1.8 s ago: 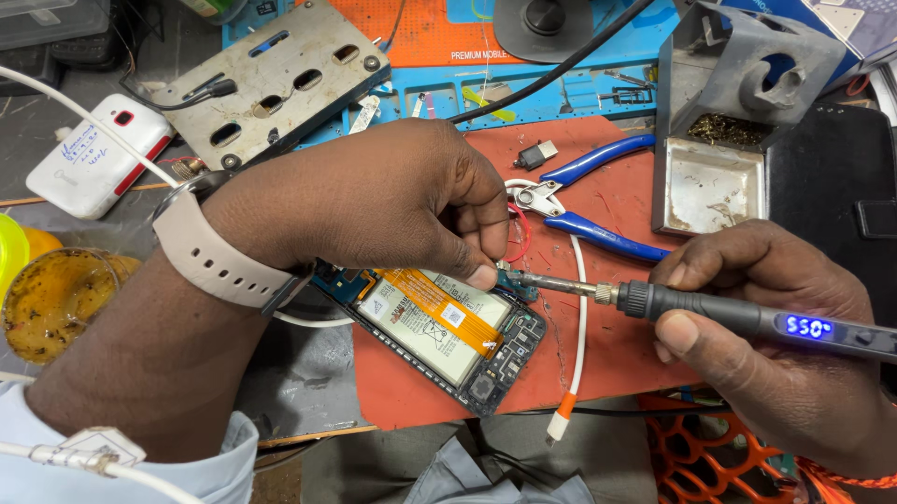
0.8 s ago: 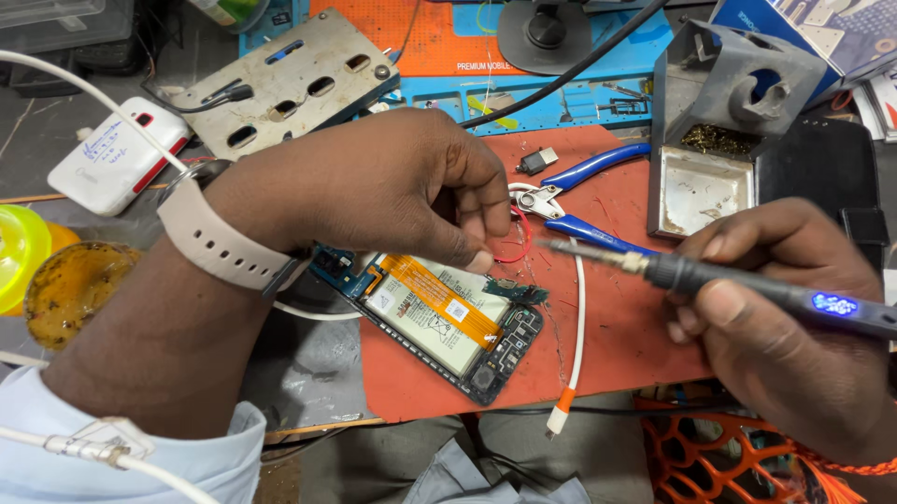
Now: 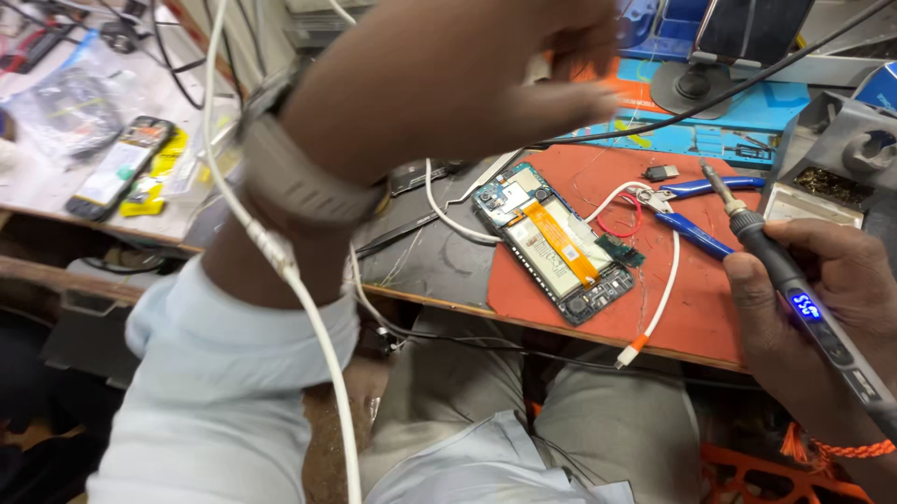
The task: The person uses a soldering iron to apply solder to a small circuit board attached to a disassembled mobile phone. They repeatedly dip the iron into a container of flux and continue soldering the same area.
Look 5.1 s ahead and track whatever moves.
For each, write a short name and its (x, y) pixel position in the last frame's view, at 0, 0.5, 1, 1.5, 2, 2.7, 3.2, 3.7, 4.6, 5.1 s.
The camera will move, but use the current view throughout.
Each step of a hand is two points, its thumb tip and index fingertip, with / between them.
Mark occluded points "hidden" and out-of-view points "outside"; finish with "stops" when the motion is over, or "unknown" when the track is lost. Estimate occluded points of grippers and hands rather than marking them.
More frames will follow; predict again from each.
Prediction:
soldering iron with digital display: (789, 284) (762, 281) (761, 280) (758, 274) (757, 278) (776, 305) outside hidden hidden hidden
flat metal tweezers: (485, 176) (485, 176) (513, 157) (463, 196) (351, 284) (419, 232) hidden hidden hidden hidden
left hand: (579, 114)/(554, 76) (339, 247)/(324, 237) (453, 183)/(456, 177) (369, 197)/(369, 178) (335, 201)/(325, 156) (387, 137)/(368, 127) (381, 98)/(374, 89) (235, 152)/(238, 148) (297, 213)/(299, 189) (294, 215)/(295, 197)
right hand: (737, 264)/(786, 238) (717, 269)/(763, 234) (710, 261)/(755, 229) (708, 263)/(752, 227) (707, 264)/(753, 228) (723, 273)/(757, 249) (876, 191)/outside (880, 180)/(848, 187) (873, 173)/(836, 167) (868, 178)/(831, 178)

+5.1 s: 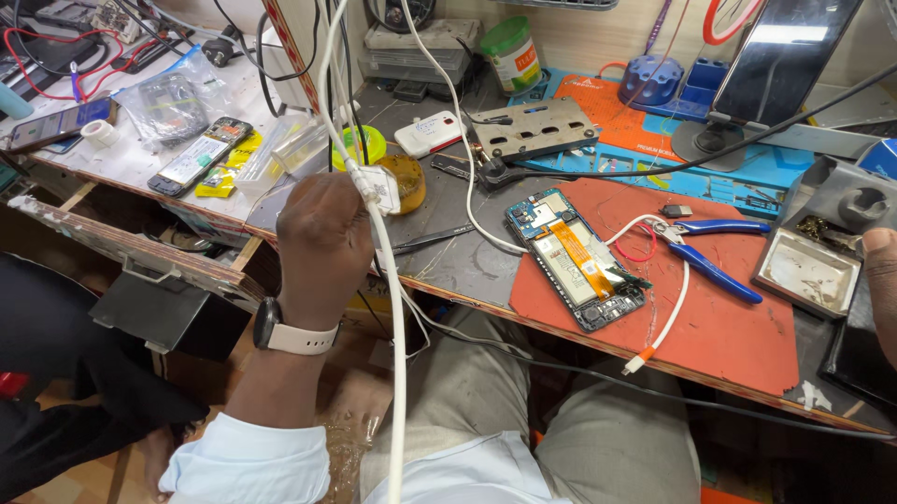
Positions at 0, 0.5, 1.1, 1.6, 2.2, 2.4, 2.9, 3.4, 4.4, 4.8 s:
soldering iron with digital display: hidden (843, 242) (889, 309) (872, 353) (859, 347) (836, 326) (819, 329) (815, 330) (827, 333) (864, 336)
flat metal tweezers: hidden (357, 176) (457, 225) (598, 300) (499, 203) (412, 169) hidden hidden (365, 147) (577, 290)
left hand: (364, 206)/(370, 190) (323, 159)/(321, 161) (405, 214)/(405, 202) (549, 255)/(551, 259) (470, 193)/(462, 190) (399, 174)/(398, 155) (403, 192)/(417, 175) (381, 139)/(379, 142) (322, 101)/(325, 109) (514, 227)/(529, 231)
right hand: (870, 249)/(837, 249) (865, 248)/(828, 254) (820, 284)/(856, 258) (789, 322)/(829, 293) (800, 300)/(816, 286) (790, 292)/(801, 267) (776, 301)/(781, 274) (768, 304)/(777, 278) (780, 295)/(787, 269) (748, 333)/(811, 279)

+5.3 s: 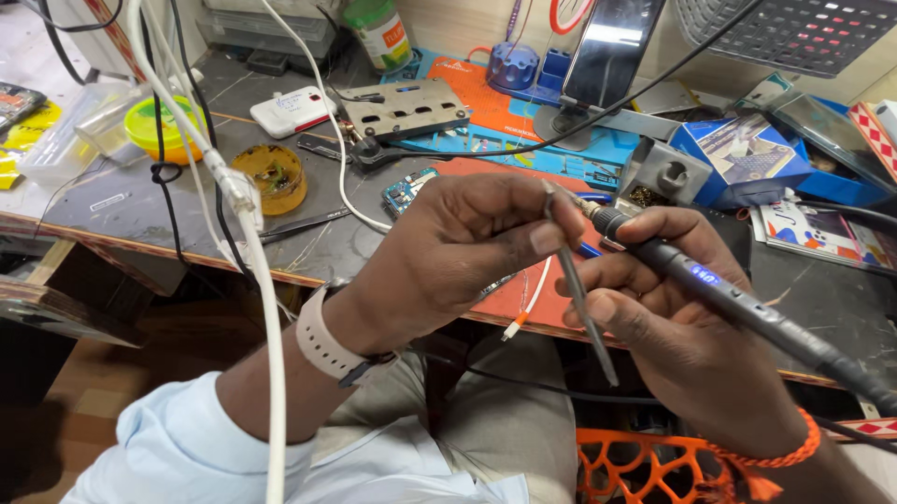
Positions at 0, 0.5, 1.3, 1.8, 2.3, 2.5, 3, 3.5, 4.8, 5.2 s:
soldering iron with digital display: (687, 270) (739, 243) (652, 206) (624, 204) (636, 211) (624, 214) (618, 236) (615, 248) (716, 289) (670, 377)
small teal circuit board: (503, 254) (503, 254) (490, 244) (491, 250) (491, 247) (489, 247) (492, 242) (491, 243) (465, 272) (465, 272)
flat metal tweezers: (579, 291) (631, 245) (570, 209) (551, 208) (557, 208) (551, 212) (560, 224) (552, 230) (626, 286) (561, 379)
round amber flux container: (269, 179) (269, 179) (269, 179) (269, 179) (269, 179) (269, 179) (269, 179) (269, 179) (301, 234) (385, 327)
left hand: (550, 235)/(564, 240) (473, 252)/(468, 232) (472, 233)/(464, 237) (473, 236)/(465, 237) (470, 236)/(462, 239) (468, 234)/(460, 240) (468, 229)/(458, 237) (467, 228)/(456, 237) (344, 267)/(252, 192) (423, 378)/(335, 268)
right hand: (606, 297)/(626, 232) (639, 267)/(689, 201) (569, 216)/(623, 168) (546, 212)/(594, 169) (549, 211)/(603, 175) (544, 218)/(597, 179) (542, 232)/(594, 207) (539, 235)/(589, 208) (592, 281)/(661, 248) (560, 391)/(630, 340)

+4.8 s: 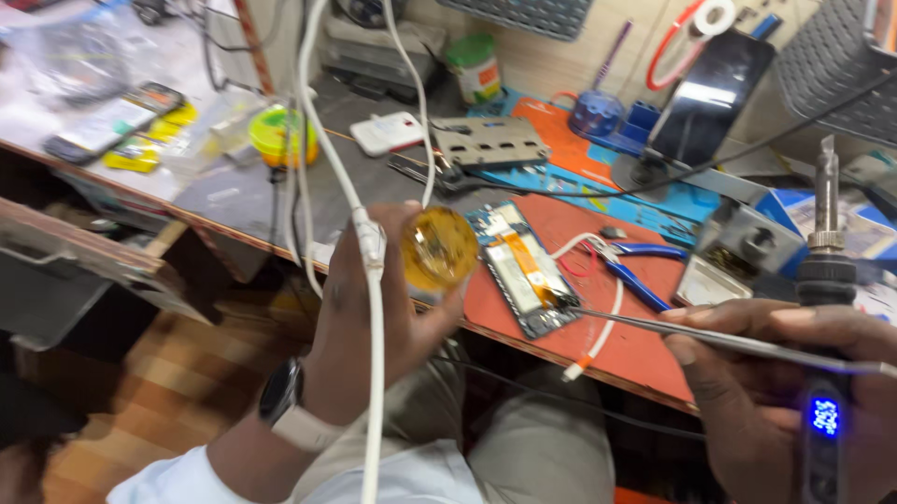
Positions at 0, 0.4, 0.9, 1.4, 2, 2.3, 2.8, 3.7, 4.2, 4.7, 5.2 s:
soldering iron with digital display: (826, 357) (783, 429) (711, 452) (707, 463) outside (852, 309) (790, 313) (745, 308) (745, 315) (804, 295) (819, 304)
flat metal tweezers: (729, 342) (667, 414) (596, 408) (592, 414) (777, 290) (732, 285) (699, 286) (663, 286) (665, 289) (744, 302) (668, 270)
round amber flux container: (439, 249) (508, 338) (522, 356) (518, 355) (371, 205) stops
left hand: (461, 283)/(414, 210) (526, 393)/(484, 282) (534, 418)/(501, 302) (526, 413)/(490, 291) (400, 244)/(371, 180) (544, 302)/(540, 281) (554, 275)/(539, 282) (554, 279)/(532, 286) (554, 280)/(533, 286) (554, 279)/(538, 284) (551, 285)/(549, 272)
right hand: (692, 331)/(770, 311) (660, 427)/(745, 388) outside/(638, 465) (648, 492)/(622, 447) (757, 294)/(858, 275) (737, 288)/(819, 266) (690, 289)/(760, 270) (658, 289)/(717, 273) (658, 293)/(718, 276) (748, 279)/(796, 243) (758, 271)/(814, 255)

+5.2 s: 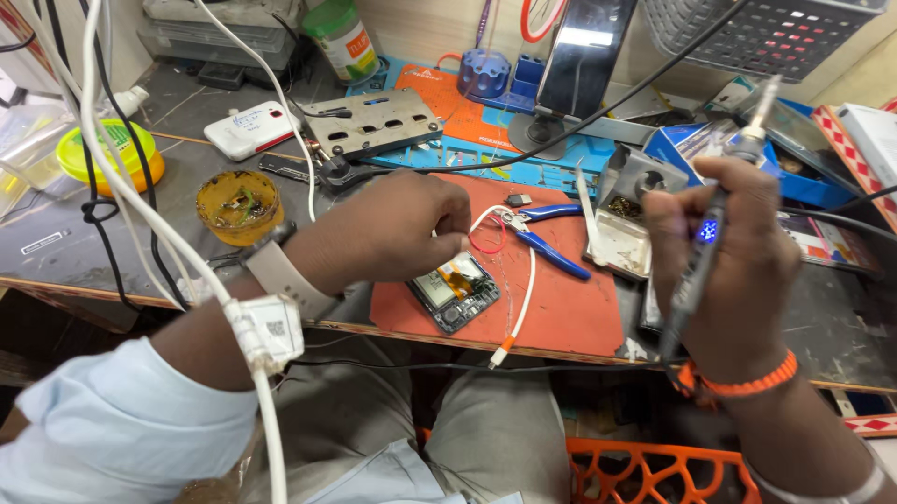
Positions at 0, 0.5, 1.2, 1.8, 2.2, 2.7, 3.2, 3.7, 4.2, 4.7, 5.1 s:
soldering iron with digital display: (712, 224) (659, 274) (625, 276) (638, 274) (633, 274) (613, 301) stops
small teal circuit board: (469, 266) (491, 249) (492, 238) (494, 242) (493, 232) stops
left hand: (457, 250)/(454, 236) (472, 242)/(460, 243) (471, 220)/(473, 222) (469, 244)/(473, 239) (477, 225)/(469, 223) (474, 223)/(469, 215) stops
right hand: (654, 200)/(702, 174) (653, 262)/(648, 222) (600, 278)/(615, 252) (617, 271)/(624, 249) (624, 274)/(619, 258) (591, 309)/(589, 289) stops

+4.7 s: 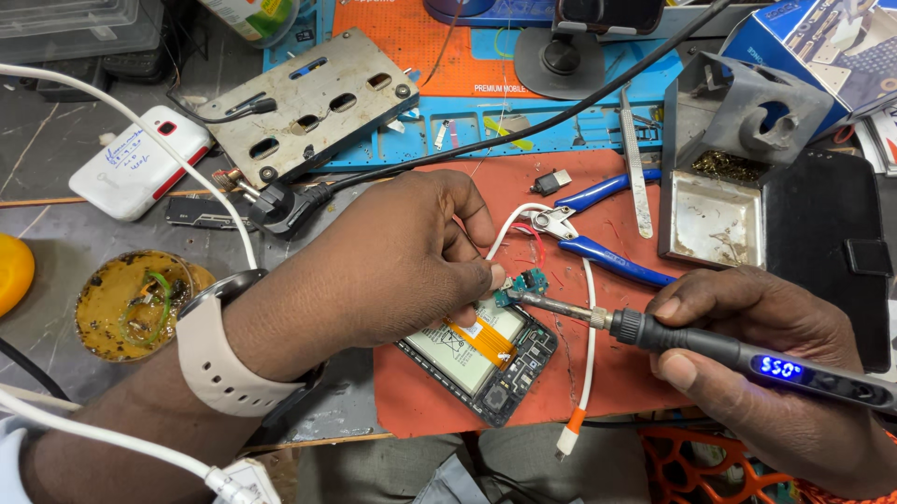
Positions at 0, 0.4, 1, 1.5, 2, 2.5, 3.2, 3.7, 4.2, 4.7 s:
soldering iron with digital display: (712, 346) (712, 346) (712, 347) (712, 347) (716, 346) (736, 323) (752, 291) (772, 274) (780, 272) (750, 306)
small teal circuit board: (521, 287) (521, 288) (522, 289) (522, 289) (522, 286) (522, 287) (519, 291) (520, 332) stops
left hand: (498, 278)/(478, 259) (495, 278)/(480, 252) (498, 279)/(481, 254) (495, 277)/(480, 255) (496, 278)/(476, 257) (490, 280)/(480, 269) (489, 293)/(530, 271) (512, 307)/(538, 279) (558, 312)/(561, 278) (489, 269)/(502, 273)
right hand: (672, 360)/(666, 327) (673, 361)/(666, 329) (675, 364)/(668, 332) (673, 362)/(665, 330) (676, 360)/(672, 325) (714, 333)/(698, 288) (748, 294)/(745, 251) (780, 274)/(776, 244) (784, 275)/(779, 236) (757, 315)/(735, 287)

